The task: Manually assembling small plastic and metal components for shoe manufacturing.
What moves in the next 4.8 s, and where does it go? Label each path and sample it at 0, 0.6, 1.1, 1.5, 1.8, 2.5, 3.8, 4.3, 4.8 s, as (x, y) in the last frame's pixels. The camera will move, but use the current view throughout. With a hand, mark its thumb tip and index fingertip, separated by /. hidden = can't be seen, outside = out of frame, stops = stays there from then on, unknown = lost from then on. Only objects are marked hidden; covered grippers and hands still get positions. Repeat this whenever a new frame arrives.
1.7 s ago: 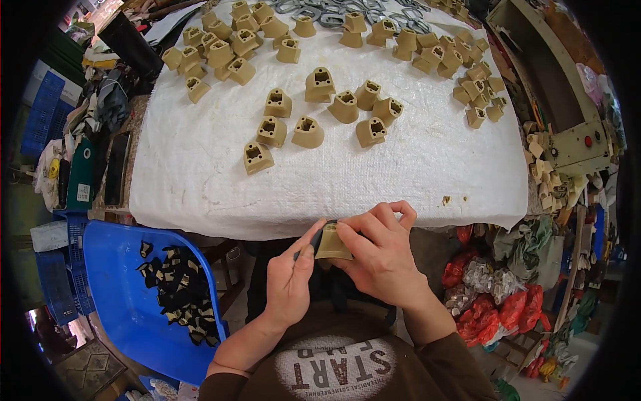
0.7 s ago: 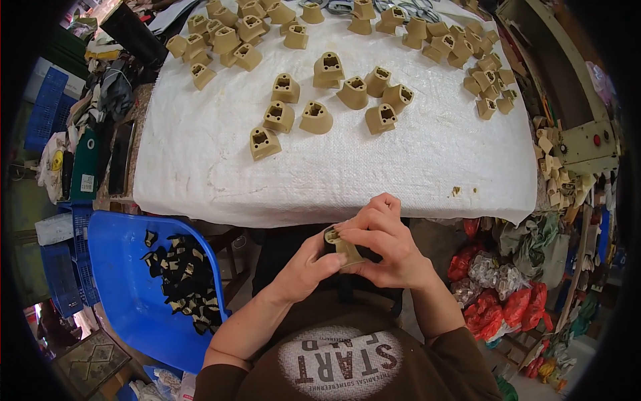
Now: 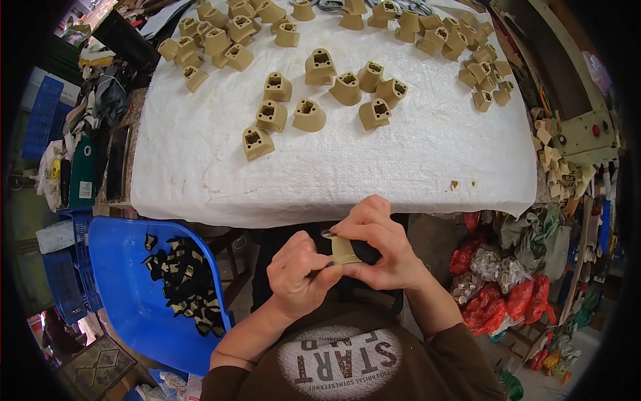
tan plastic shoe heel with black wrap: (342, 249) (326, 250) (323, 243) (318, 235) (313, 233) (330, 240) (350, 241) (329, 245) (344, 257)
left hand: (343, 263)/(332, 256) (324, 255)/(331, 235) (329, 255)/(330, 224) (331, 243)/(320, 223) (304, 234)/(317, 208) (321, 231)/(339, 203) (325, 247)/(346, 213) (323, 241)/(336, 223) (344, 272)/(350, 224)
right hand: (337, 271)/(339, 234) (339, 285)/(331, 242) (344, 237)/(343, 236) (336, 247)/(335, 229) (346, 251)/(336, 220) (341, 244)/(334, 203) (335, 266)/(327, 224) (332, 256)/(310, 224) (337, 224)/(325, 238)

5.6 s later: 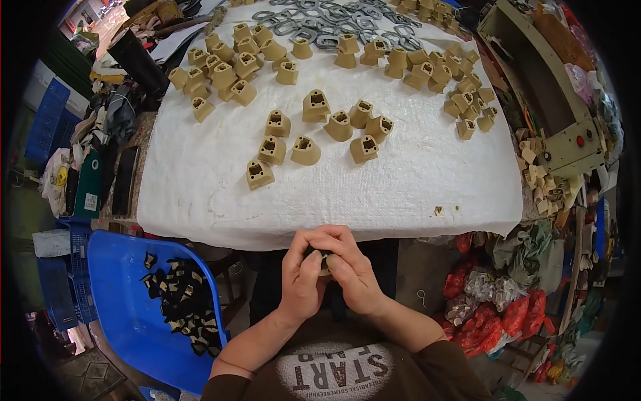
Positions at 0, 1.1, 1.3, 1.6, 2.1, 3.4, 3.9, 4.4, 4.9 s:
tan plastic shoe heel with black wrap: (322, 262) (327, 246) (330, 263) (338, 274) (326, 256) (318, 276) (316, 262) (316, 267) (254, 254)
left hand: (315, 253)/(328, 239) (318, 252)/(322, 222) (322, 262)/(331, 234) (336, 271)/(344, 243) (314, 245)/(329, 234) (316, 253)/(307, 261) (322, 282)/(315, 247) (326, 289)/(323, 252) (275, 268)/(260, 240)
right hand: (331, 259)/(309, 240) (336, 255)/(328, 222) (348, 244)/(338, 230) (335, 257)/(325, 260) (341, 244)/(314, 234) (327, 259)/(331, 263) (339, 261)/(334, 248) (334, 268)/(330, 259) (325, 243)/(319, 224)

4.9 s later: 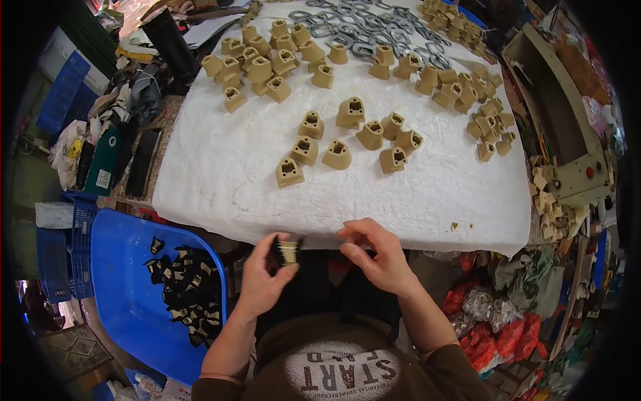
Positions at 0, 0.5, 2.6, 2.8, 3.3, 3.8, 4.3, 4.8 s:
tan plastic shoe heel with black wrap: (287, 252) (165, 297) (149, 334) (149, 334) (149, 334) hidden hidden hidden
left hand: (294, 267)/(281, 238) (188, 306)/(168, 291) (218, 194)/(184, 176) (200, 186)/(176, 166) (202, 175)/(191, 156) (207, 194)/(189, 156) (193, 196)/(185, 155) (206, 198)/(179, 149)
right hand: (348, 247)/(345, 228) (368, 226)/(368, 214) (267, 229)/(268, 194) (229, 206)/(249, 164) (218, 193)/(238, 145) (214, 190)/(236, 147) (217, 191)/(227, 144) (218, 190)/(225, 146)

